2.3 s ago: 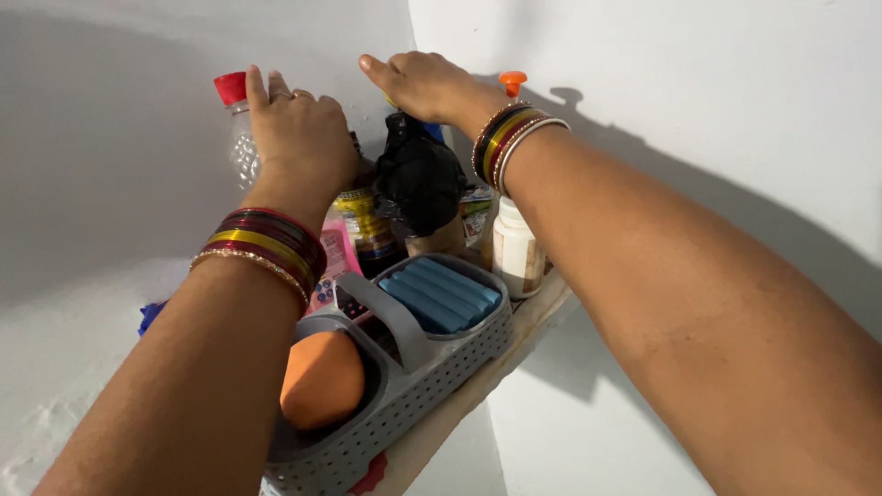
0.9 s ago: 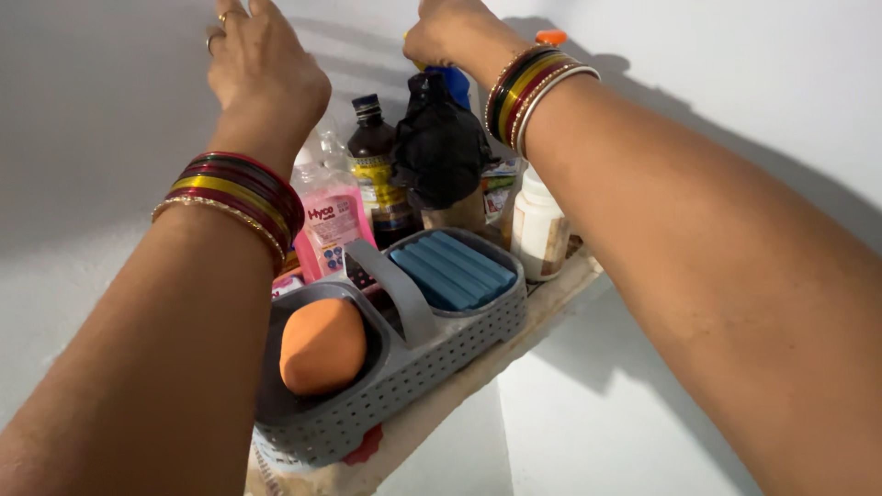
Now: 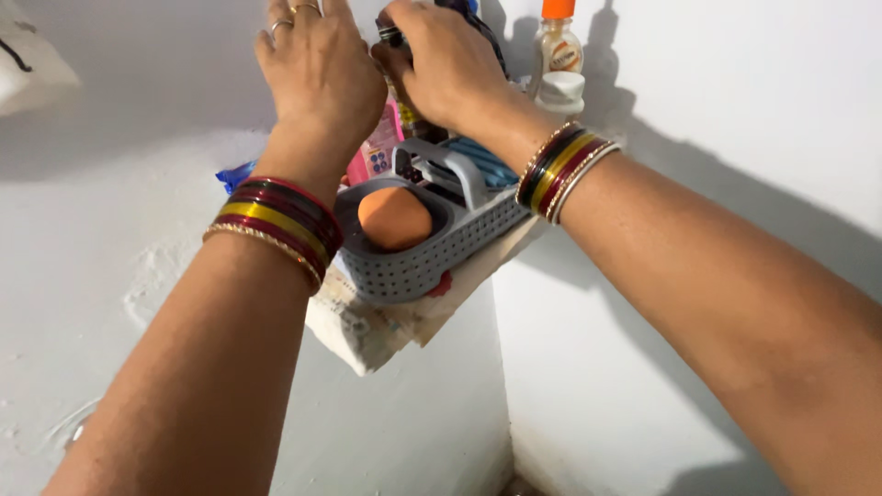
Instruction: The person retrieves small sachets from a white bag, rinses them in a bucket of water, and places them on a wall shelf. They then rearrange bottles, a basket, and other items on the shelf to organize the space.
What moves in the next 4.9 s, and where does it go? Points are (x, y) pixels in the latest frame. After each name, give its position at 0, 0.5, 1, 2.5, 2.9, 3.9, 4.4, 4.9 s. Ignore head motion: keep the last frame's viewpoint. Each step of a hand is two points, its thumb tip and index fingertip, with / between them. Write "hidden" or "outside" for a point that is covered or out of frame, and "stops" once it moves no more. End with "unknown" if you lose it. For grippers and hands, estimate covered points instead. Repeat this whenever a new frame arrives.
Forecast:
left hand: (360, 56)/outside (370, 143)/(328, 85) (362, 182)/(334, 146) (493, 140)/(476, 85) (503, 101)/(471, 45) (324, 305)/(292, 269) (358, 345)/(344, 308) (351, 350)/(327, 306)
right hand: (380, 50)/(388, 23) (378, 105)/(389, 109) (365, 129)/(383, 123) (515, 131)/(554, 102) (528, 96)/(619, 36) (245, 293)/(295, 254) (236, 379)/(250, 323) (229, 388)/(232, 317)

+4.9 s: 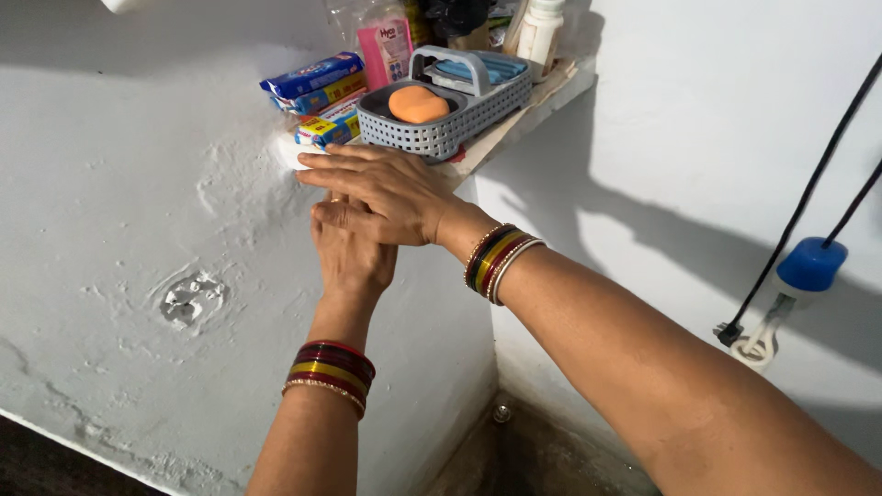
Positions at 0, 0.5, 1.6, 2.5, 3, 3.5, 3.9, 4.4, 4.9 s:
left hand: (390, 217)/(368, 185) (339, 265)/(283, 242) (387, 157)/(347, 110) (478, 116)/(435, 70) (517, 131)/(471, 89) (543, 134)/(502, 88) (449, 72)/(378, 55) (418, 91)/(358, 83) (412, 101)/(351, 93)
right hand: (320, 220)/(304, 183) (322, 241)/(321, 196) (381, 131)/(349, 90) (455, 105)/(490, 31) (479, 137)/(505, 76) (518, 101)/(542, 73) (538, 37)/(548, 28) (530, 50)/(567, 42) (518, 64)/(537, 36)

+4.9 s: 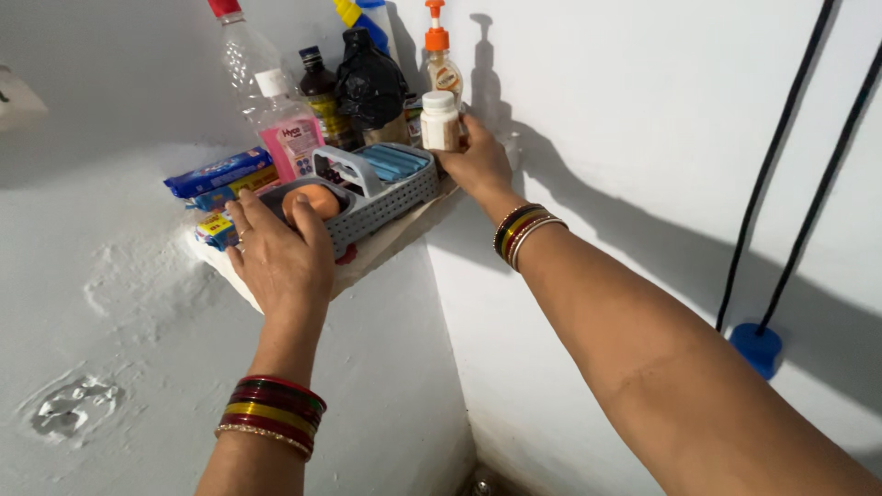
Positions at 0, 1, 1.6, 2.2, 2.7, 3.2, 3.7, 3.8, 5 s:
left hand: (301, 200)/(244, 192) (222, 199)/(235, 188) (152, 277)/(233, 256) (154, 253)/(200, 235) (224, 265)/(238, 240) (225, 274)/(238, 246) (219, 274)/(239, 248) (218, 273)/(238, 247) (142, 255)/(126, 242)
right hand: (434, 151)/(455, 123) (355, 149)/(337, 127) (227, 298)/(203, 268) (226, 301)/(207, 273) (238, 304)/(237, 294) (243, 305)/(239, 292) (246, 304)/(241, 292) (246, 304)/(242, 291) (195, 291)/(174, 231)

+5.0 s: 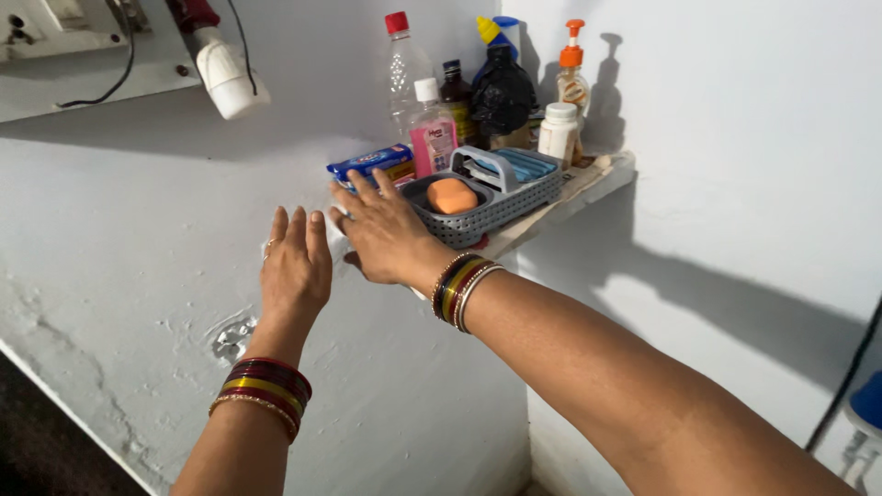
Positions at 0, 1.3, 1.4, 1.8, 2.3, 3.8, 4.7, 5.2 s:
left hand: (319, 224)/(300, 213) (249, 289)/(197, 247) (257, 287)/(206, 245) (276, 298)/(226, 256) (329, 315)/(324, 306) (381, 346)/(364, 300) (450, 257)/(421, 226) (420, 207)/(388, 196)
right hand: (350, 259)/(339, 208) (358, 302)/(337, 272) (355, 292)/(327, 257) (358, 321)/(331, 286) (396, 334)/(372, 286) (404, 366)/(412, 337) (441, 245)/(416, 221) (418, 247)/(397, 201)

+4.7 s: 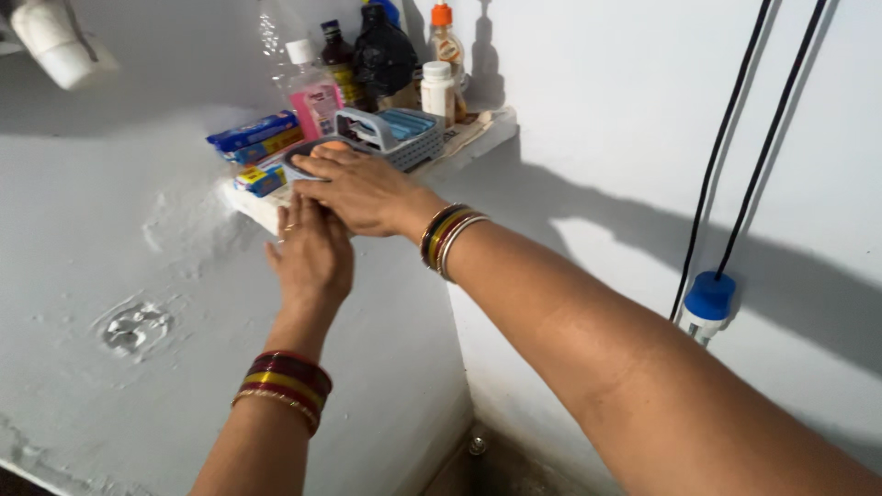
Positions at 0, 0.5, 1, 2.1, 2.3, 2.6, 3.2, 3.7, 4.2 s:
left hand: (335, 216)/(305, 189) (294, 169)/(266, 162) (305, 180)/(263, 170) (362, 181)/(325, 157) (368, 185)/(324, 156) (370, 192)/(325, 160) (371, 201)/(329, 164) (284, 292)/(255, 259) (32, 464)/(7, 470)
right hand: (325, 205)/(298, 184) (304, 210)/(276, 166) (299, 207)/(273, 167) (366, 229)/(367, 164) (370, 241)/(371, 175) (371, 251)/(370, 186) (376, 274)/(374, 212) (360, 402)/(340, 368) (172, 399)/(152, 365)

